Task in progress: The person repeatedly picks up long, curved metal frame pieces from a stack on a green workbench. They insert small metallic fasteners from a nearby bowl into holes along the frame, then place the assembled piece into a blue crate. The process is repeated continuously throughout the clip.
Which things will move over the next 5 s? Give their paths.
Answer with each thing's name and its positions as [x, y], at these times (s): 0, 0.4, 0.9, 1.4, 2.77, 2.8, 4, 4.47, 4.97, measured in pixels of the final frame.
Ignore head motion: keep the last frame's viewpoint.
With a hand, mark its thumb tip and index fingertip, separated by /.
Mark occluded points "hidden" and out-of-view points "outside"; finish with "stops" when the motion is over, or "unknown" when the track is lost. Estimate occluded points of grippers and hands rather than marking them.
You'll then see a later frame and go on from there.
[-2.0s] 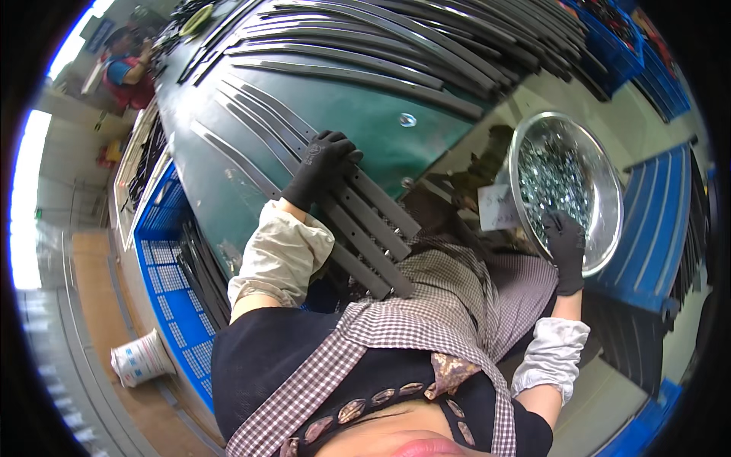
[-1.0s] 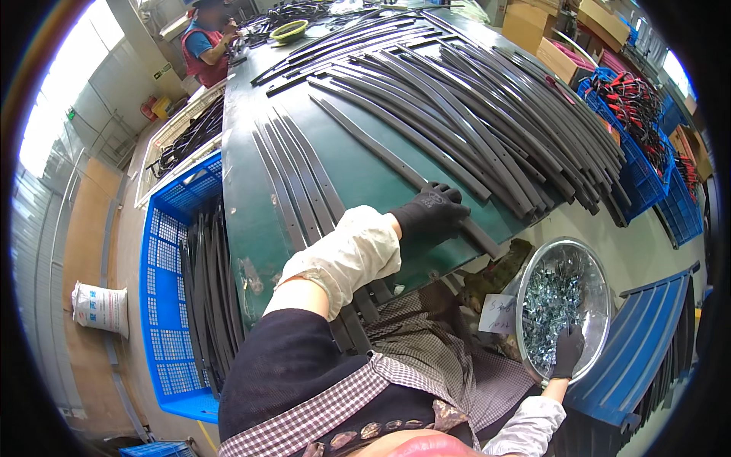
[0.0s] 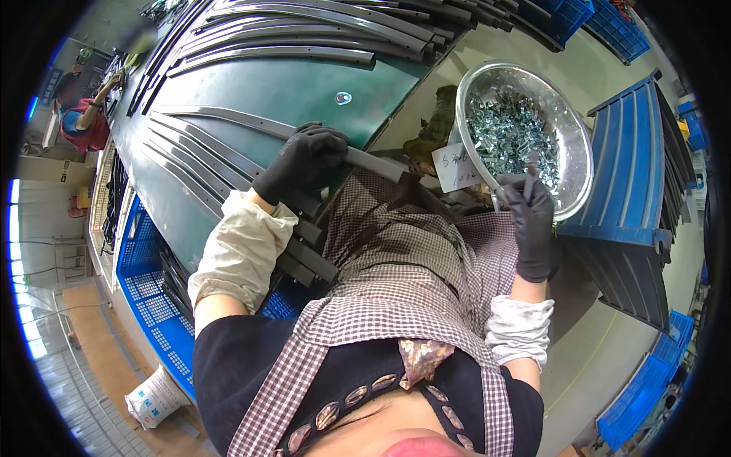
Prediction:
curved dark metal bar: [283, 131] [272, 123] [272, 123] [272, 123] [305, 140] [306, 140] [278, 136] [249, 152] [226, 141]
slim metal insertion tool: [531, 169] [474, 202] [436, 197] [418, 195] [413, 192] [410, 193] [437, 200] [506, 328] [520, 285]
small shiny metal clip: [500, 194] [467, 198] [418, 205] hidden [416, 200] [413, 198] hidden hidden hidden
left hand: [340, 160]/[338, 151] [392, 213]/[399, 197] [396, 225]/[400, 210] [399, 242]/[404, 235] [370, 177]/[384, 158] [370, 179]/[384, 159] [346, 179]/[360, 156] [317, 175]/[322, 162] [319, 130]/[321, 121]
right hand: [507, 187]/[506, 177] [438, 221]/[443, 219] [427, 224]/[429, 203] [424, 241]/[416, 210] [422, 199]/[425, 177] [420, 198]/[422, 177] [450, 211]/[459, 214] [573, 402]/[541, 390] [624, 415]/[597, 418]

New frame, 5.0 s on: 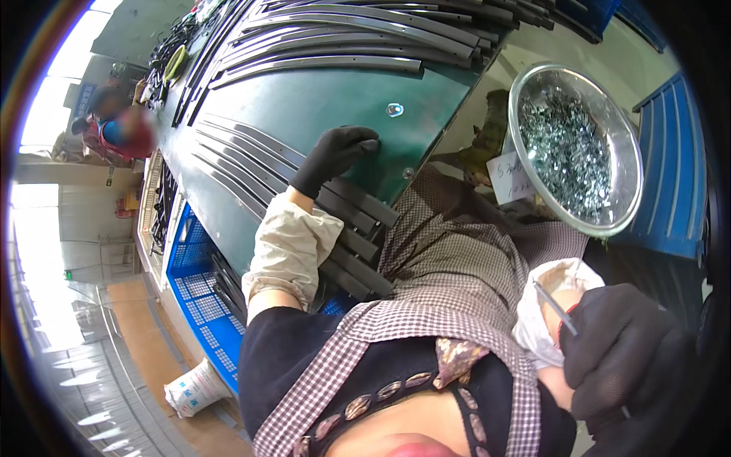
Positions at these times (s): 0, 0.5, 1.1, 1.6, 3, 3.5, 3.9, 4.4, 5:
curved dark metal bar: [323, 62] [319, 70] [331, 110] [329, 119] [337, 137] [355, 138] [371, 146] stops
slim metal insertion tool: [565, 320] [644, 277] hidden hidden [469, 232] [500, 206] [486, 210] [485, 189] [481, 201]
small shiny metal clip: hidden hidden hidden hidden [467, 232] [486, 213] [481, 210] hidden hidden
left hand: [371, 143]/[373, 133] [378, 83]/[375, 61] [432, 151]/[434, 135] [426, 166]/[431, 151] [450, 233]/[454, 225] [418, 174]/[426, 152] [422, 182]/[432, 157] [418, 181]/[430, 158] [414, 176]/[427, 156]

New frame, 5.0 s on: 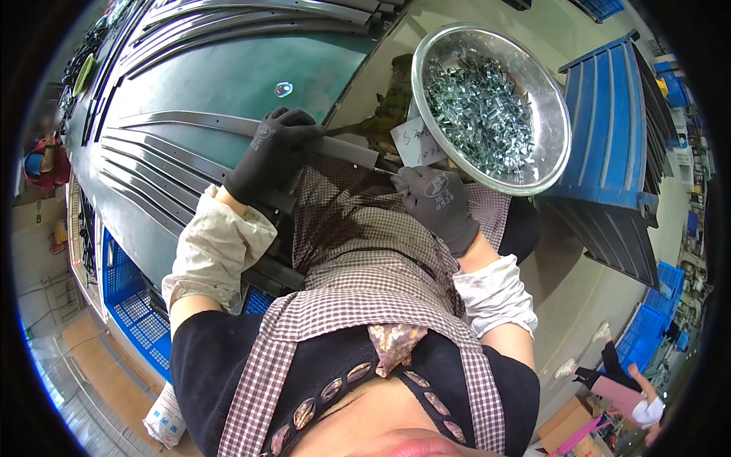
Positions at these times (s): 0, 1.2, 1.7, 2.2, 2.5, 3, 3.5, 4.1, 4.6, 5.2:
curved dark metal bar: [254, 128] [192, 182] stops
curved dark metal bar: [246, 31] [246, 31] [244, 106] [248, 125] [248, 125] [246, 126] [251, 132] [248, 133] [214, 163] [214, 163]
curved dark metal bar: hidden [247, 18] [250, 80] [262, 100] stops
slim metal insertion tool: [388, 173] hidden [516, 114] [389, 210] [380, 195] [388, 165] [369, 162] [380, 178] [439, 145] [493, 117]
small shiny metal clip: hidden hidden hidden [368, 193] [370, 223] [379, 181] [371, 164] hidden hidden hidden
left hand: [312, 156]/[323, 132] [306, 5]/outside [315, 106]/[305, 74] [355, 224]/[365, 189] [351, 220]/[368, 203] [329, 169]/[336, 134] [322, 165]/[332, 138] [317, 163]/[328, 138] [304, 145]/[311, 117] [316, 133]/[322, 107]
right hand: [397, 182]/[408, 183] [485, 123]/[489, 119] [502, 121]/[496, 117] [395, 224]/[384, 212] [370, 234]/[365, 214] [383, 192]/[389, 175] [373, 171]/[381, 166] [388, 186]/[401, 189] [458, 119]/[471, 112] [484, 122]/[487, 120]

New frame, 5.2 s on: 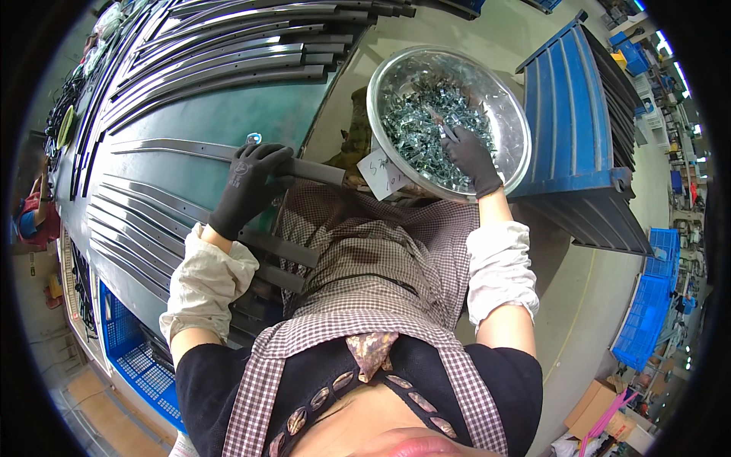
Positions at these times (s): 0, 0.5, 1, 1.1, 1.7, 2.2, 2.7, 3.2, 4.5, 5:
curved dark metal bar: [231, 153] [229, 158] [230, 157] [232, 155] [232, 163] [230, 163] [199, 203] stops
curved dark metal bar: [215, 83] [215, 83] [215, 83] [215, 83] [215, 83] [215, 83] [215, 83] [219, 112] [243, 165] [243, 165]
slim metal insertion tool: [450, 134] [346, 238] [361, 197] [358, 187] [355, 177] [353, 197] hidden hidden [368, 206] [353, 234]
small shiny metal clip: hidden [343, 220] [351, 212] [352, 196] hidden hidden hidden hidden hidden hidden
small shiny metal clip: hidden hidden hidden hidden hidden hidden hidden hidden [337, 214] [346, 237]
left hand: [287, 177]/[289, 153] [334, 243]/[335, 218] [311, 193]/[320, 167] [304, 185]/[309, 159] [303, 193]/[309, 166] [304, 191]/[308, 170] [269, 133]/[268, 112] [276, 126]/[276, 105] [337, 237]/[344, 232] [334, 249]/[349, 221]
right hand: [443, 139]/[445, 137] [348, 238]/[346, 217] [355, 222]/[358, 205] [355, 208]/[363, 187] [363, 192]/[377, 192] [364, 206]/[372, 204] [424, 147]/[434, 123] [440, 148]/[438, 137] [355, 241]/[358, 203] [358, 244]/[361, 207]

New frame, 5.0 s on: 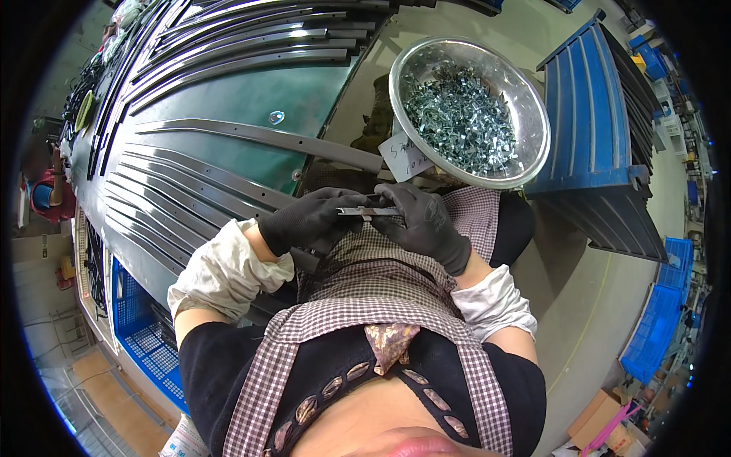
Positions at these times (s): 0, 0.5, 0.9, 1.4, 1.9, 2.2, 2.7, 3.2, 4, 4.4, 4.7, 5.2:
curved dark metal bar: [267, 136] [268, 139] [266, 140] [261, 146] [208, 195] [201, 195] stops
curved dark metal bar: [238, 65] [238, 65] [238, 65] [238, 65] [238, 65] [238, 65] [244, 84] [256, 148] stops
slim metal insertion tool: [372, 211] [375, 181] [399, 176] [387, 188] [432, 156] [453, 141] [487, 117] [415, 187] [390, 181] [367, 177] [392, 187] [385, 192]
small shiny metal clip: [365, 214] [371, 183] hidden hidden hidden hidden hidden hidden hidden hidden hidden hidden
small shiny metal clip: hidden hidden hidden hidden hidden hidden [476, 124] [394, 211] [381, 194] [369, 178] hidden hidden
left hand: [353, 224]/[369, 197] [331, 171]/[341, 147] [328, 169]/[338, 147] [317, 166]/[328, 151] [241, 166]/[233, 176] [249, 137]/[240, 136] [309, 94]/[301, 81] [324, 187]/[325, 162] [337, 190]/[348, 157] [330, 183]/[338, 160] stops
right hand: [378, 221]/[382, 184] [386, 180]/[387, 161] [410, 185]/[415, 184] [397, 193]/[410, 191] [447, 133]/[454, 114] [456, 128]/[458, 122] [483, 135]/[479, 126] [398, 203]/[391, 199] [384, 205]/[390, 184] [372, 185]/[374, 176] [405, 200]/[410, 200] [394, 201]/[398, 200]

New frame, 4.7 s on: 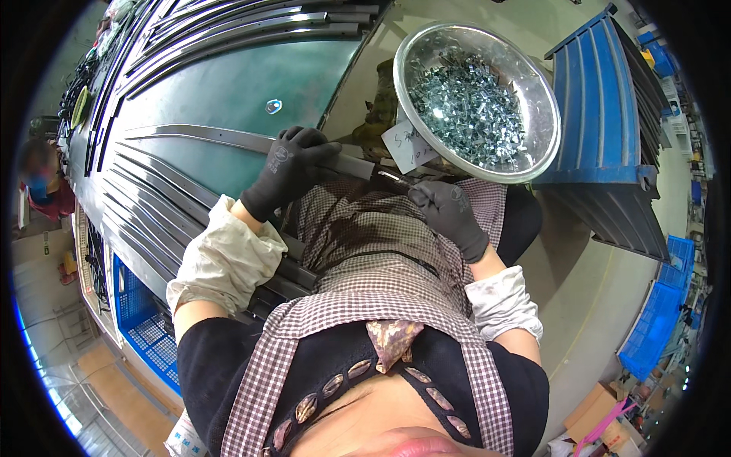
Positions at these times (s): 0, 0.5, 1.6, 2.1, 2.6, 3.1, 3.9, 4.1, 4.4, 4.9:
curved dark metal bar: [254, 142] [254, 141] [209, 178] stops
curved dark metal bar: [236, 40] [236, 40] [222, 44] [253, 108] [254, 119] [261, 120] stops
curved dark metal bar: hidden hidden [231, 37] [245, 92] [246, 98] [252, 96] stops
slim metal insertion tool: [395, 178] [388, 183] hidden hidden hidden [413, 180] [387, 165] [384, 163] [377, 175] [399, 156]
small shiny metal clip: hidden hidden hidden [473, 116] [440, 145] [387, 193] [371, 159] [375, 170] [382, 182] [397, 162]
left hand: [330, 172]/[337, 147] [329, 172]/[336, 150] [296, 55]/[288, 23] [331, 136]/[337, 105] [327, 143]/[331, 119] [378, 208]/[389, 183] [363, 192]/[377, 180] [364, 196]/[378, 188] [363, 208]/[376, 200] [337, 153]/[349, 130]
right hand: [409, 192]/[414, 192] [397, 193]/[402, 192] [454, 120]/[459, 107] [471, 125]/[480, 127] [487, 122]/[489, 124] [393, 197]/[383, 192] [383, 196]/[384, 184] [382, 200]/[379, 171] [381, 211]/[375, 178] [400, 168]/[401, 146]

